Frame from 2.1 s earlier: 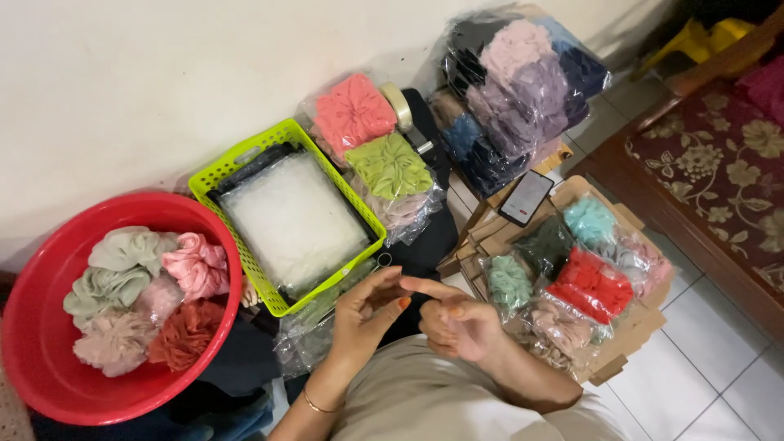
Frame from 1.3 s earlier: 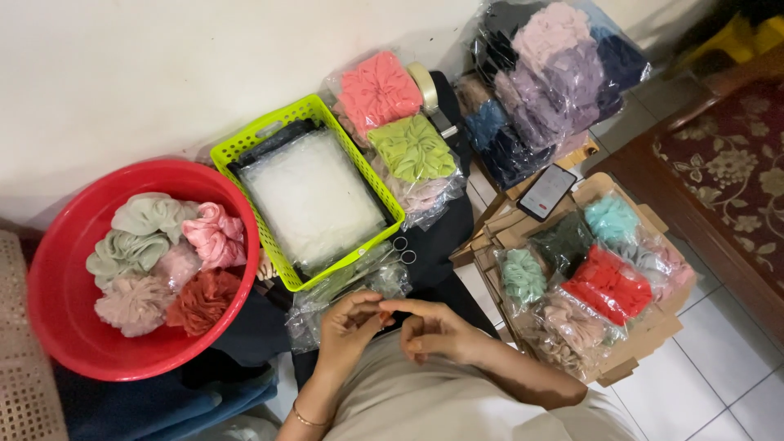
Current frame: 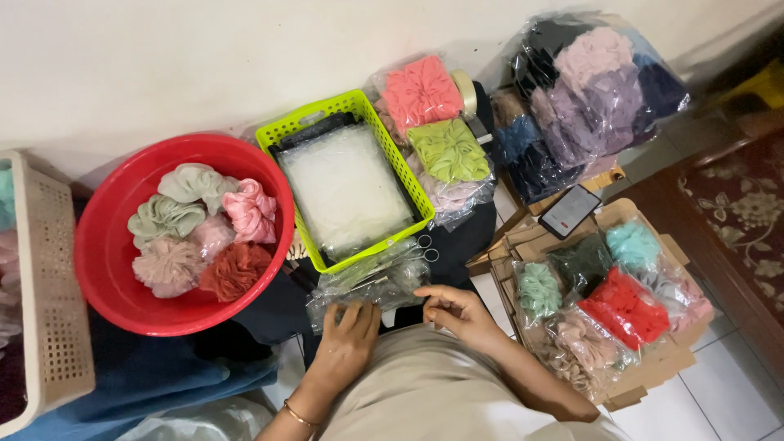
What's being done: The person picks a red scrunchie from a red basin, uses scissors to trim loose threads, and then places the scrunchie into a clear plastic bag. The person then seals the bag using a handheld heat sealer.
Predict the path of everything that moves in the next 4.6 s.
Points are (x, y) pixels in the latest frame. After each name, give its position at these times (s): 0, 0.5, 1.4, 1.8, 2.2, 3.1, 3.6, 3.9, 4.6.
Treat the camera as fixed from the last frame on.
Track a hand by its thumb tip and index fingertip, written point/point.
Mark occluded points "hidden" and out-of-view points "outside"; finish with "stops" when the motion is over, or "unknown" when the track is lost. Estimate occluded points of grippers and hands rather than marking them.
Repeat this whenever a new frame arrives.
left hand: (371, 323)/(375, 306) (364, 312)/(363, 316) (356, 318)/(358, 317) (354, 307)/(355, 300) (363, 311)/(354, 288) (361, 338)/(371, 336) (348, 334)/(355, 328) (343, 333)/(351, 324) (299, 302)/(301, 284)
right hand: (429, 312)/(416, 296) (411, 307)/(398, 294) (383, 298)/(381, 303) (383, 291)/(377, 296) (370, 301)/(368, 304) (374, 307)/(368, 298) (423, 262)/(415, 268) (437, 251)/(432, 240) (392, 283)/(386, 281)

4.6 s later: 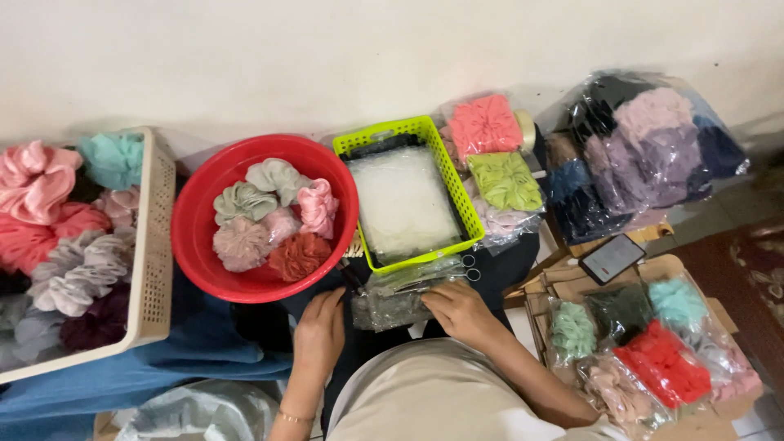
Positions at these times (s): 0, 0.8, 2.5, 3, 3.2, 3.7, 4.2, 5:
rust-red scrunchie: (300, 256) (300, 256) (300, 256) (300, 256) (300, 256) (300, 256) (300, 256) (361, 214)
black thread snips: (352, 279) (339, 289) (409, 308) (435, 286) (440, 287) (445, 223) (420, 223) (454, 213)
right hand: (428, 302)/(423, 300) (438, 293)/(432, 290) (408, 294)/(399, 309) (426, 283)/(415, 297) (434, 279)/(423, 296) (439, 220)/(430, 222) (417, 214)/(405, 207) (440, 196)/(425, 192)

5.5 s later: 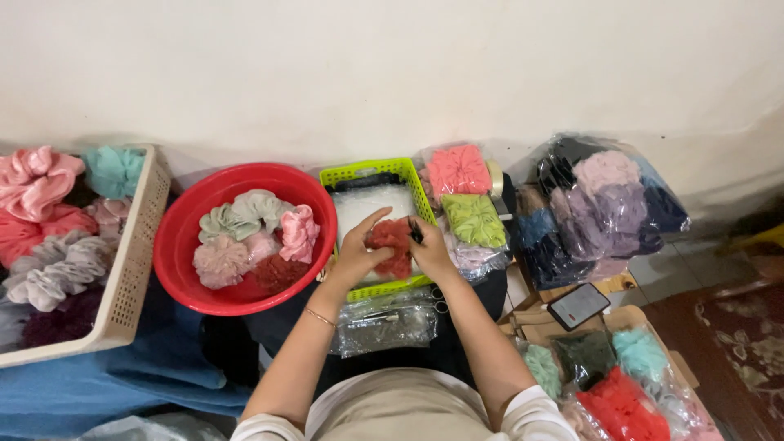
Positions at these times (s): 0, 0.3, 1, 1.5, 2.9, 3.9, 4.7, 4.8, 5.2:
black thread snips: (415, 230) (424, 221) (414, 246) (411, 247) (417, 246) (416, 245) (410, 245) (410, 246) (416, 242)
left hand: (394, 253)/(390, 204) (387, 245)/(380, 193) (385, 246)/(379, 197) (390, 247)/(382, 201) (382, 248)/(377, 200) (381, 240)/(379, 199) (387, 247)/(381, 200) stops
right hand: (397, 229)/(394, 229) (412, 222)/(408, 211) (395, 239)/(384, 227) (397, 240)/(386, 235) (400, 237)/(390, 240) (397, 238)/(388, 232) (394, 241)/(387, 234) (393, 240)/(386, 234) (399, 233)/(390, 228)

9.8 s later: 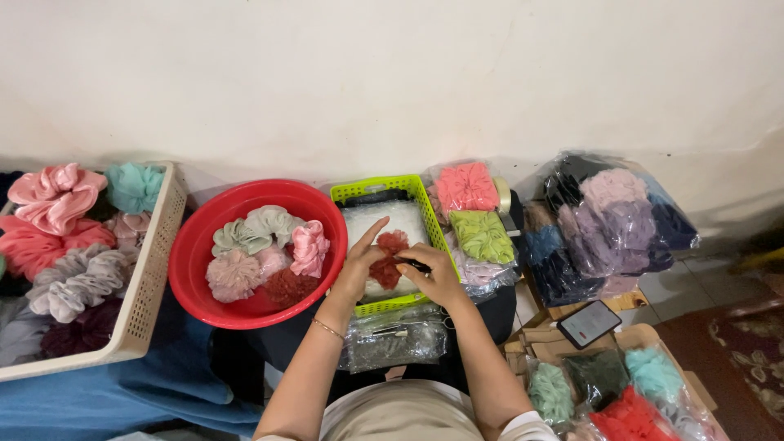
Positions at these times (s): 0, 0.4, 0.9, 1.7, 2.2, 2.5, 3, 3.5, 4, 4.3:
left hand: (385, 254)/(386, 216) (389, 268)/(393, 220) (393, 270)/(395, 221) (383, 245)/(387, 215) (393, 263)/(392, 219) (391, 263)/(390, 219) (391, 254)/(385, 215) (391, 261)/(388, 214) (386, 256)/(388, 216) (394, 265)/(395, 219)
right hand: (397, 260)/(393, 257) (399, 261)/(392, 253) (395, 256)/(389, 255) (393, 262)/(386, 256) (395, 260)/(392, 249) (406, 251)/(400, 246) (398, 257)/(393, 249) (400, 253)/(396, 248) (395, 260)/(393, 253) (401, 251)/(395, 240)

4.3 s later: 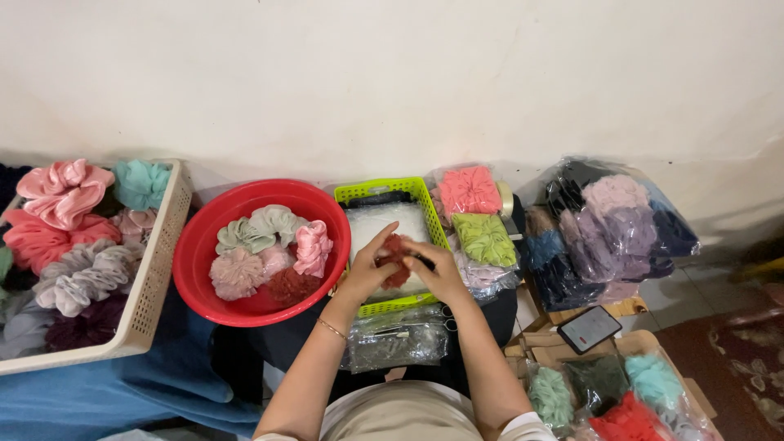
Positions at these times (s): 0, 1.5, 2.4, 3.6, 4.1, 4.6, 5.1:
left hand: (397, 268)/(399, 222) (395, 268)/(393, 221) (391, 268)/(399, 220) (397, 269)/(398, 222) (394, 265)/(396, 220) (398, 272)/(401, 225) (383, 245)/(385, 216)

